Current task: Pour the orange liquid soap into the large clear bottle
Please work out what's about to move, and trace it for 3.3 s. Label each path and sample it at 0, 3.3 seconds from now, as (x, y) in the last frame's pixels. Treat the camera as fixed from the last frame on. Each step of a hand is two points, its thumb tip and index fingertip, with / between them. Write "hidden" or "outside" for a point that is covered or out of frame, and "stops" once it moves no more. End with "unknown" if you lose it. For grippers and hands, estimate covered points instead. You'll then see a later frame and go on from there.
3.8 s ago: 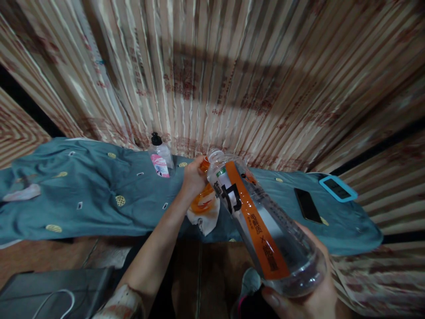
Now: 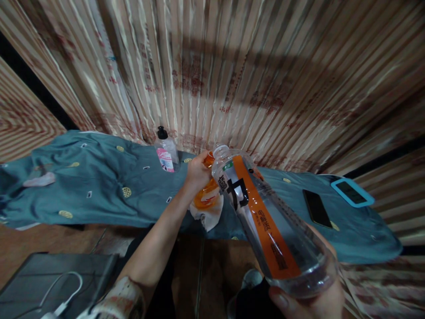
right hand: (267, 277)/(304, 222) (255, 279)/(305, 231)

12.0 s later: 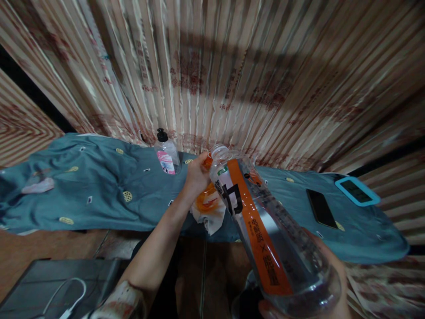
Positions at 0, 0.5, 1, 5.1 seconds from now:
right hand: (262, 291)/(315, 241) (269, 295)/(309, 238) (284, 285)/(294, 238) (275, 296)/(298, 236)

